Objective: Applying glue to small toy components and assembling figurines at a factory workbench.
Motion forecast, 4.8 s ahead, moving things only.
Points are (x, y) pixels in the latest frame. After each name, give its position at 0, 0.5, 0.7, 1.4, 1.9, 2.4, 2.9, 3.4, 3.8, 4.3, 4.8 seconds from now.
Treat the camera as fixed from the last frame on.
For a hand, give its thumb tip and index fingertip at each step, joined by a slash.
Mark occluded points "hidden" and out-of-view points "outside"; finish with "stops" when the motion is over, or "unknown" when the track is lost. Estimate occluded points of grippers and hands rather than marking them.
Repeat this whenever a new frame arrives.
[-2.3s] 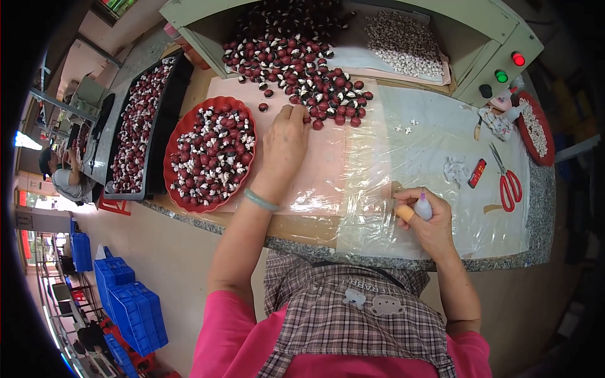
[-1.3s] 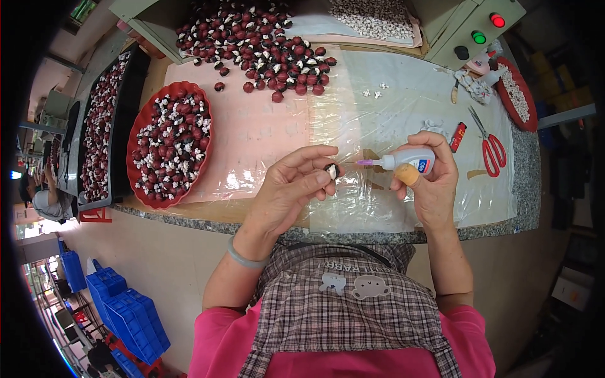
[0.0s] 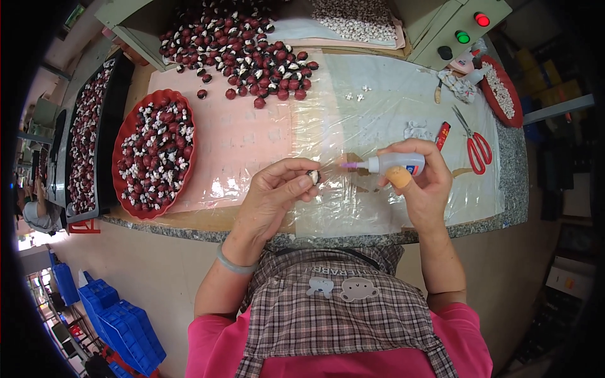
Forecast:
glue bottle with purple nozzle: (395, 163) (379, 103) (362, 93) (372, 116) (363, 172) (357, 187) (375, 171) (374, 166) (389, 166) (387, 177) (382, 179)
maroon, black and white figurine body: hidden hidden hidden hidden hidden (257, 102) (258, 104) (288, 138) (314, 172) (316, 177) (318, 177)
tiny white toy part: (349, 96) (349, 96) (348, 104) (343, 129) (329, 177) (326, 180) hidden hidden hidden hidden hidden
left hand: (308, 179)/(316, 164) (307, 180)/(314, 164) (307, 179)/(312, 165) (310, 179)/(317, 159) (321, 186)/(324, 164) (321, 189)/(322, 169) (260, 117)/(253, 110) (277, 140)/(288, 124) (304, 173)/(313, 159) (310, 177)/(317, 164) (311, 178)/(317, 165)
right hand: (388, 170)/(397, 145) (365, 112)/(368, 102) (357, 98)/(360, 90) (349, 126)/(347, 126) (337, 179)/(336, 175) (331, 186)/(334, 179) (350, 175)/(347, 163) (367, 173)/(370, 153) (379, 174)/(385, 148) (384, 183)/(394, 140) (370, 188)/(384, 147)

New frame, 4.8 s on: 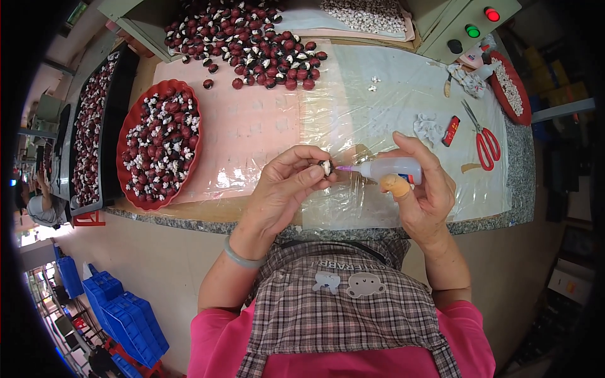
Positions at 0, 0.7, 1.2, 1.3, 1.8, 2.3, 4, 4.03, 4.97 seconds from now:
glue bottle with purple nozzle: (392, 170) (415, 122) (387, 88) (384, 88) (389, 116) (377, 169) (399, 155) (399, 154) (408, 166)
maroon, black and white figurine body: (326, 167) (317, 160) (316, 161) (317, 161) (320, 162) (330, 170) hidden hidden hidden
maroon, black and white figurine body: hidden hidden hidden hidden hidden hidden (310, 102) (312, 108) (334, 165)
tiny white toy part: (372, 88) (372, 88) (373, 89) (371, 89) (360, 123) (341, 171) hidden hidden hidden
left hand: (319, 168)/(326, 155) (308, 163)/(319, 147) (309, 166)/(318, 148) (309, 165)/(318, 148) (316, 164)/(327, 151) (330, 177)/(338, 159) (305, 103)/(313, 95) (305, 109)/(315, 100) (329, 164)/(344, 155)
right hand: (379, 179)/(394, 137) (407, 130)/(412, 103) (381, 92)/(381, 82) (380, 91)/(379, 82) (365, 124)/(361, 121) (350, 176)/(350, 167) (378, 158)/(380, 139) (380, 158)/(383, 137) (397, 173)/(408, 135)

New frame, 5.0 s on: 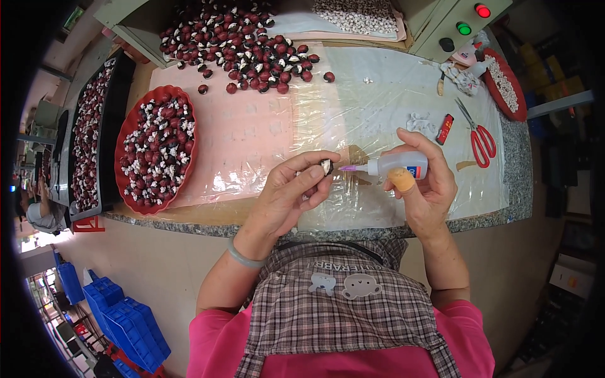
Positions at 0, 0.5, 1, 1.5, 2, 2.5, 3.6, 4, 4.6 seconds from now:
glue bottle with purple nozzle: (399, 165) (394, 169) (391, 170) (397, 164) (421, 113) (425, 131) (449, 138) (393, 76) (383, 80)
maroon, black and white figurine body: (326, 166) (328, 168) (328, 169) (328, 167) (325, 166) (329, 169) (338, 173) (330, 174) (320, 169)
crumpled white tissue: (421, 124) (421, 124) (421, 124) (421, 124) (417, 128) (414, 131) (425, 136) (418, 138) (418, 138)
left hand: (321, 166)/(336, 156) (322, 167)/(336, 159) (322, 169)/(338, 160) (322, 168)/(338, 159) (316, 167)/(332, 160) (321, 168)/(335, 156) (331, 173)/(344, 165) (323, 173)/(335, 162) (314, 169)/(328, 163)
right hand: (388, 172)/(398, 134) (383, 175)/(395, 136) (381, 176)/(392, 137) (389, 167)/(397, 137) (403, 113)/(406, 101) (423, 137)/(425, 121) (443, 139)/(443, 127) (382, 84)/(384, 77) (372, 95)/(370, 87)

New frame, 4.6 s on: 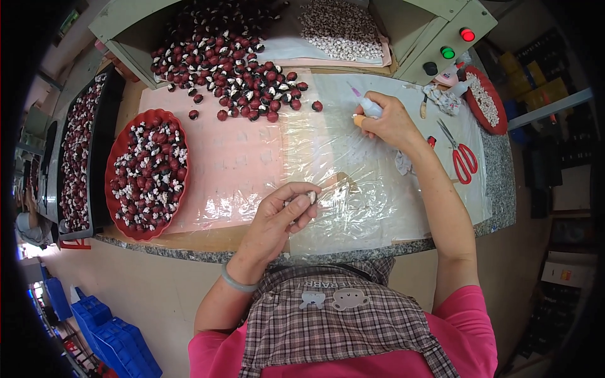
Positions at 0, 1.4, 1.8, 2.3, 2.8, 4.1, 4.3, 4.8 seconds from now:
glue bottle with purple nozzle: (370, 107) (353, 201) (374, 181) (413, 136) (408, 121) (402, 127) (401, 128) (391, 129)
large red scalloped bowl: (147, 174) (147, 174) (147, 174) (147, 174) (146, 176) (41, 184) (41, 183) (32, 176)
maroon, black and white figurine body: (311, 197) (317, 202) (252, 182) hidden hidden hidden hidden hidden
tiny white toy part: (354, 116) (321, 202) (252, 186) hidden hidden hidden hidden hidden
left hand: (306, 197)/(318, 190) (315, 207)/(322, 189) (251, 188)/(252, 171) (120, 189)/(117, 173) (130, 232)/(136, 226) (49, 236)/(48, 215) (42, 215)/(42, 203) (32, 203)/(27, 200)
right hand: (359, 121)/(357, 114) (327, 204)/(328, 197) (353, 186)/(351, 168) (414, 143)/(403, 120) (405, 130)/(407, 108) (403, 132)/(405, 112) (401, 132)/(404, 112) (390, 133)/(393, 111)

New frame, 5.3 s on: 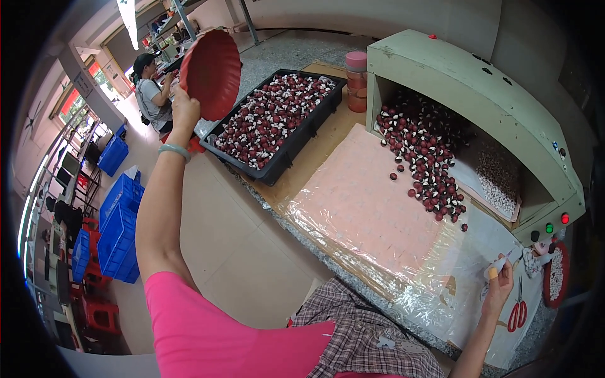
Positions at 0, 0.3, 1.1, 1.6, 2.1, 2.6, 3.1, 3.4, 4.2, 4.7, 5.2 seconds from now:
glue bottle with purple nozzle: (495, 266) (495, 274) (492, 274) (484, 273) (484, 274) (499, 273) (509, 256) stops
large red scalloped bowl: (211, 75) (275, 105) (349, 189) stops
heap of maroon, black and white figurine bodies: (423, 155) (423, 155) (423, 155) (423, 161) (413, 151) (409, 145) (417, 147) (412, 163) (409, 176) (415, 174) (417, 174)
left hand: (186, 98)/(180, 83) (236, 143)/(244, 130) (302, 215)/(290, 186) (468, 235)/(476, 221) (452, 201)/(452, 195) (435, 195)/(436, 187) (439, 200)/(441, 188) (423, 132)/(421, 122) (418, 110)/(421, 101) (438, 116)/(432, 108) (435, 129)/(438, 127)
right hand: (493, 269)/(502, 256) (494, 277)/(503, 263) (489, 276)/(495, 263) (480, 276)/(487, 264) (479, 276)/(486, 265) (493, 275)/(503, 267) (502, 259)/(510, 251) (488, 270)/(499, 255) (447, 109)/(451, 104) (445, 121)/(448, 112) (444, 134)/(437, 132)

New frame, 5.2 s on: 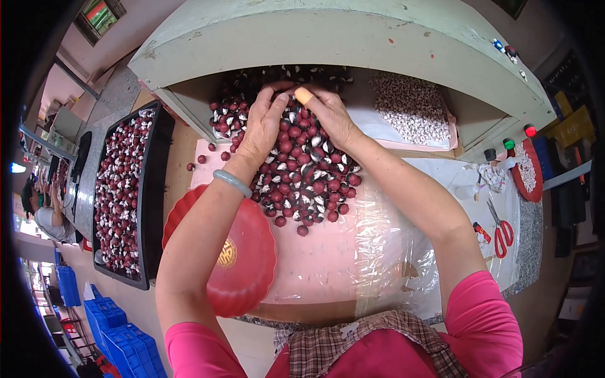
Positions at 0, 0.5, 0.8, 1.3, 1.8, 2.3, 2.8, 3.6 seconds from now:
heap of maroon, black and white figurine bodies: (296, 156) (298, 179) (297, 183) (290, 182) (296, 182) (314, 186) (310, 181) (296, 165)
left hand: (284, 94)/(289, 86) (318, 163)/(325, 137) (322, 196)/(342, 162) (190, 170)/(179, 154) (208, 148)/(203, 139) (241, 168)/(237, 153) (320, 198)/(322, 171) (392, 145)/(393, 126)
right hand: (300, 93)/(291, 92) (323, 169)/(320, 159) (337, 199)/(334, 185) (352, 237)/(338, 226) (361, 223)/(355, 211) (404, 188)/(398, 178) (337, 208)/(339, 178) (469, 206)/(489, 190)

